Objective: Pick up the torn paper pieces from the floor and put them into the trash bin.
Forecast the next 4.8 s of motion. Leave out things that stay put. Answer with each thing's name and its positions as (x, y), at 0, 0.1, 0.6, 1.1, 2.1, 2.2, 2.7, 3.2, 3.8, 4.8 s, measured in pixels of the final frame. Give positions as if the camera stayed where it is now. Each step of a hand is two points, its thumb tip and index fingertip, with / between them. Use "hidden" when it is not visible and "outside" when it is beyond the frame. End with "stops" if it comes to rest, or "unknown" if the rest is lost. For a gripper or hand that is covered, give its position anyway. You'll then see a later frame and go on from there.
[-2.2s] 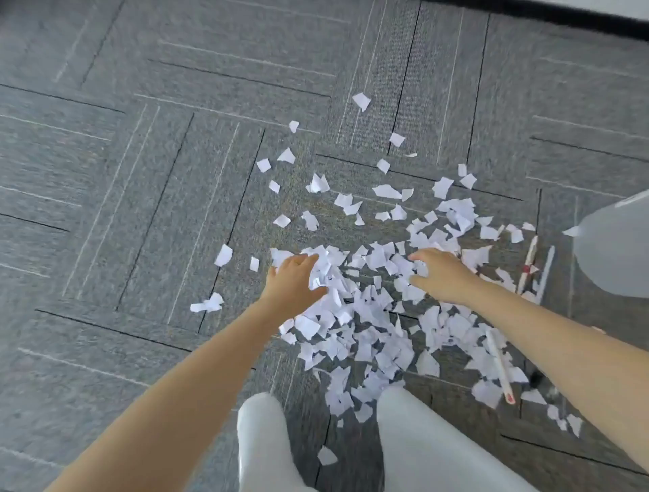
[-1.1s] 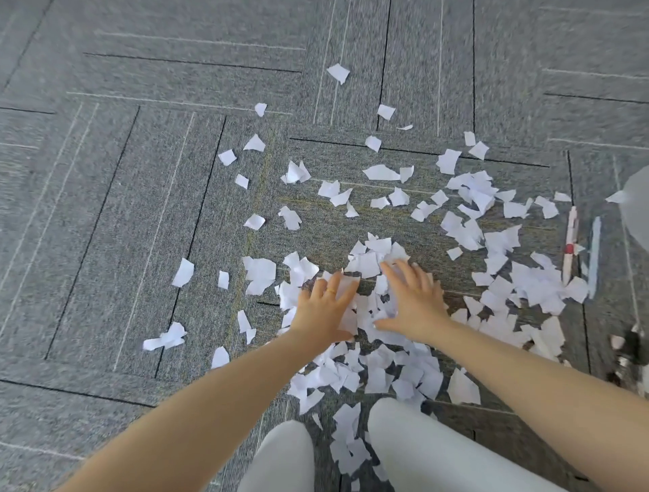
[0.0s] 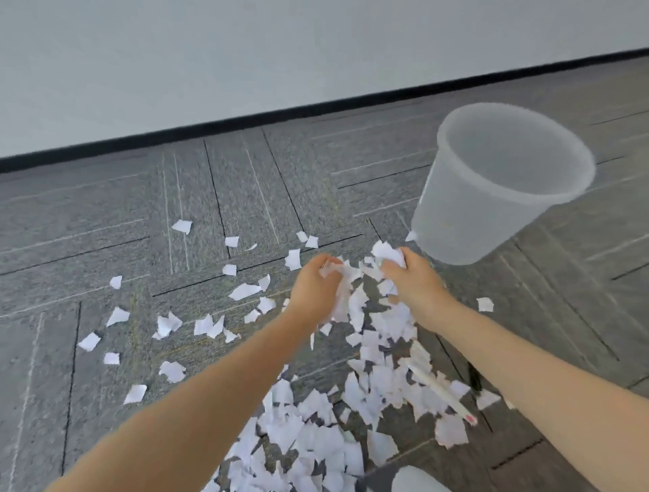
bunch of torn white paper pieces: (340, 284) (367, 263) (471, 161) (514, 181) hidden hidden hidden hidden hidden hidden
bunch of torn white paper pieces: (387, 260) (426, 217) (515, 171) hidden hidden hidden hidden hidden hidden hidden
bunch of torn white paper pieces: hidden hidden hidden hidden hidden (272, 387) (302, 427) (308, 412) (325, 399) (492, 123)
bunch of torn white paper pieces: (387, 326) (387, 326) (387, 326) (387, 326) (387, 326) (385, 330) (350, 406) (341, 405) (372, 391) (565, 114)
left hand: (334, 269)/(342, 264) (362, 244)/(370, 241) (460, 146)/(476, 143) (544, 141)/(493, 137) (346, 384)/(336, 342) (330, 380)/(298, 340) (333, 434)/(291, 388) (328, 456)/(307, 403) (299, 411)/(315, 385) (471, 126)/(487, 125)
right hand: (383, 259)/(385, 258) (422, 211)/(418, 216) (516, 136)/(505, 155) (559, 171)/(548, 183) (373, 334)/(381, 299) (365, 337)/(378, 301) (347, 449)/(336, 385) (349, 452)/(342, 395) (361, 377)/(360, 376) (562, 106)/(555, 111)

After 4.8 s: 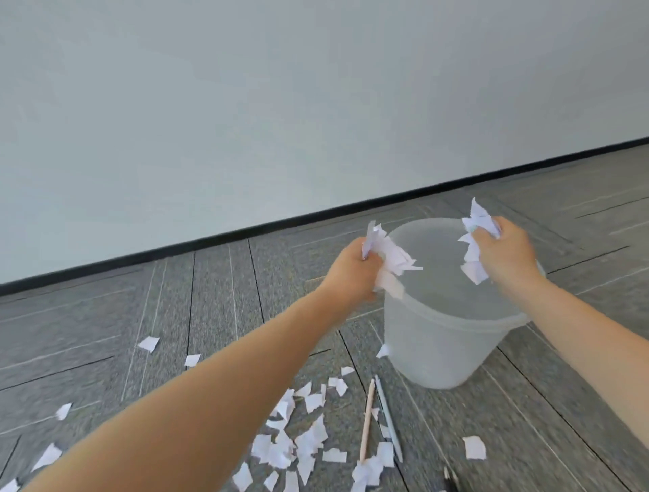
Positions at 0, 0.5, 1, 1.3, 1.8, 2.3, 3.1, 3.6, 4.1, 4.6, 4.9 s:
bunch of torn white paper pieces: (388, 258) (436, 304) hidden hidden hidden hidden hidden hidden hidden hidden hidden
bunch of torn white paper pieces: hidden hidden hidden hidden hidden outside outside outside outside (254, 363) (357, 246)
bunch of torn white paper pieces: hidden hidden hidden hidden hidden outside outside outside outside (450, 251) (480, 284)
left hand: (376, 258)/(392, 257) (447, 253)/(417, 255) (434, 272)/(440, 258) (440, 238)/(440, 245) (210, 476)/(217, 459) outside outside outside outside (254, 354)/(258, 381) (354, 231)/(363, 252)
right hand: (478, 229)/(475, 233) (476, 258)/(470, 249) (474, 271)/(468, 275) (474, 273)/(466, 275) (285, 422)/(278, 417) outside outside outside outside (436, 233)/(442, 248) (449, 265)/(466, 263)

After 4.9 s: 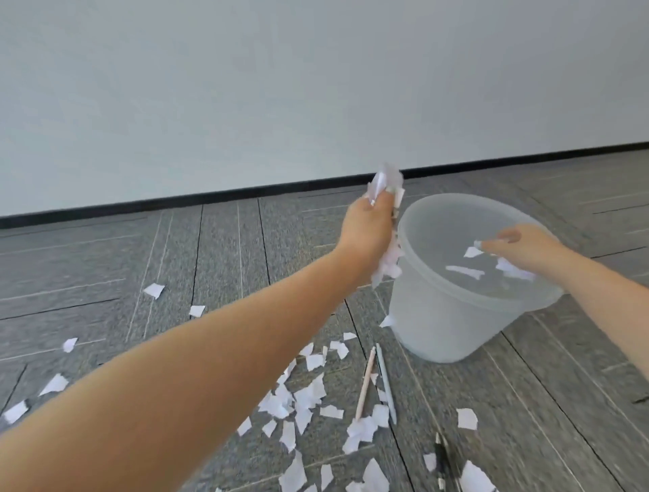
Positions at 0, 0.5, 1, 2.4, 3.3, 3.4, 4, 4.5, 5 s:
bunch of torn white paper pieces: (387, 208) (457, 258) hidden hidden hidden hidden hidden hidden hidden
bunch of torn white paper pieces: hidden hidden hidden outside (310, 316) (357, 283) (454, 270) hidden hidden
bunch of torn white paper pieces: hidden hidden outside outside (468, 279) (513, 262) (524, 293) hidden hidden
left hand: (386, 192)/(394, 215) (485, 221)/(455, 233) (434, 240)/(450, 235) outside (314, 310)/(302, 320) (355, 276)/(346, 285) (455, 238)/(456, 254) (425, 271)/(439, 269) outside
right hand: (473, 241)/(490, 241) (512, 269)/(511, 257) (502, 290)/(490, 278) outside (468, 269)/(466, 261) (502, 257)/(501, 252) (507, 261)/(495, 256) (500, 272)/(483, 271) (240, 456)/(225, 467)

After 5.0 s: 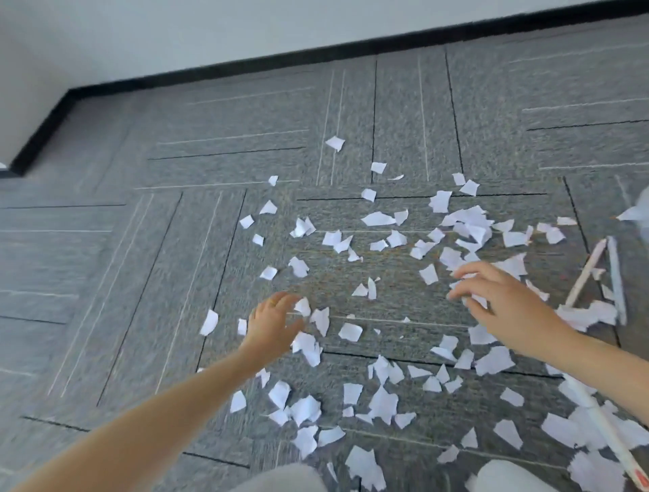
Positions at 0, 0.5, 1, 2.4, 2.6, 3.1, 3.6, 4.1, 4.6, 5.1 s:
bunch of torn white paper pieces: hidden (193, 383) (182, 380) (242, 331) (245, 327) (220, 319) (311, 350) (308, 417) (306, 416) (368, 401)
bunch of torn white paper pieces: hidden hidden hidden hidden hidden (349, 332) (342, 338) (371, 396) (377, 411) (435, 390)
left hand: (303, 313)/(297, 293) (217, 349)/(187, 342) (210, 339)/(183, 328) (239, 329)/(244, 330) (238, 326)/(242, 325) (222, 316)/(221, 319) (292, 348)/(309, 340) (302, 423)/(301, 431) (308, 413)/(313, 400) (359, 399)/(384, 371)
right hand: (461, 295)/(444, 300) (369, 320)/(367, 305) (367, 347)/(364, 327) (355, 368)/(348, 351) (355, 368)/(350, 351) (361, 357)/(366, 333) (341, 334)/(346, 336) (368, 422)/(375, 421) (372, 408)/(368, 403) (426, 391)/(423, 392)

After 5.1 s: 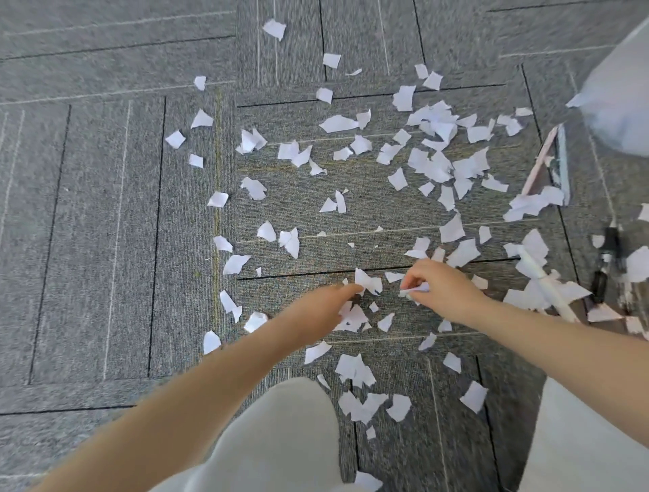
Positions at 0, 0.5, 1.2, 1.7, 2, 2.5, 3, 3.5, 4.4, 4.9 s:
bunch of torn white paper pieces: (350, 312) (371, 287) (394, 277) (427, 266) (458, 237) (421, 191) (412, 140) outside outside hidden
bunch of torn white paper pieces: (414, 289) (410, 292) (453, 238) (450, 244) (484, 234) (460, 247) (538, 142) outside hidden hidden
left hand: (341, 312)/(362, 282) (351, 292)/(362, 297) (397, 275)/(406, 257) (421, 279)/(428, 260) (439, 240)/(444, 240) (424, 184)/(417, 182) (421, 136)/(413, 136) outside outside unknown
right hand: (405, 292)/(402, 293) (408, 289)/(403, 292) (440, 242)/(442, 247) (458, 255)/(453, 257) (478, 233)/(473, 236) (460, 246)/(456, 252) (526, 136)/(524, 136) outside outside unknown

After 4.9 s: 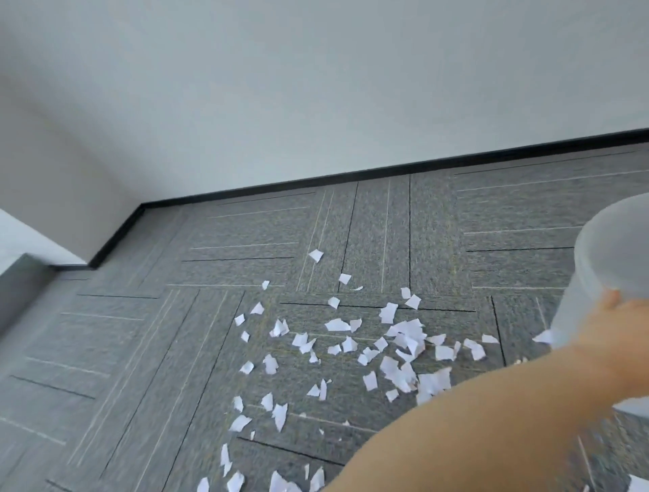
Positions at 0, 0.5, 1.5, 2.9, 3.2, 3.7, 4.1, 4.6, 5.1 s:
bunch of torn white paper pieces: hidden hidden (255, 313) (316, 256) (323, 257) (345, 273) (333, 303) (354, 288) (344, 330)
bunch of torn white paper pieces: hidden (276, 327) (272, 324) (330, 316) (332, 313) (331, 311) (332, 312) (339, 323) (402, 330)

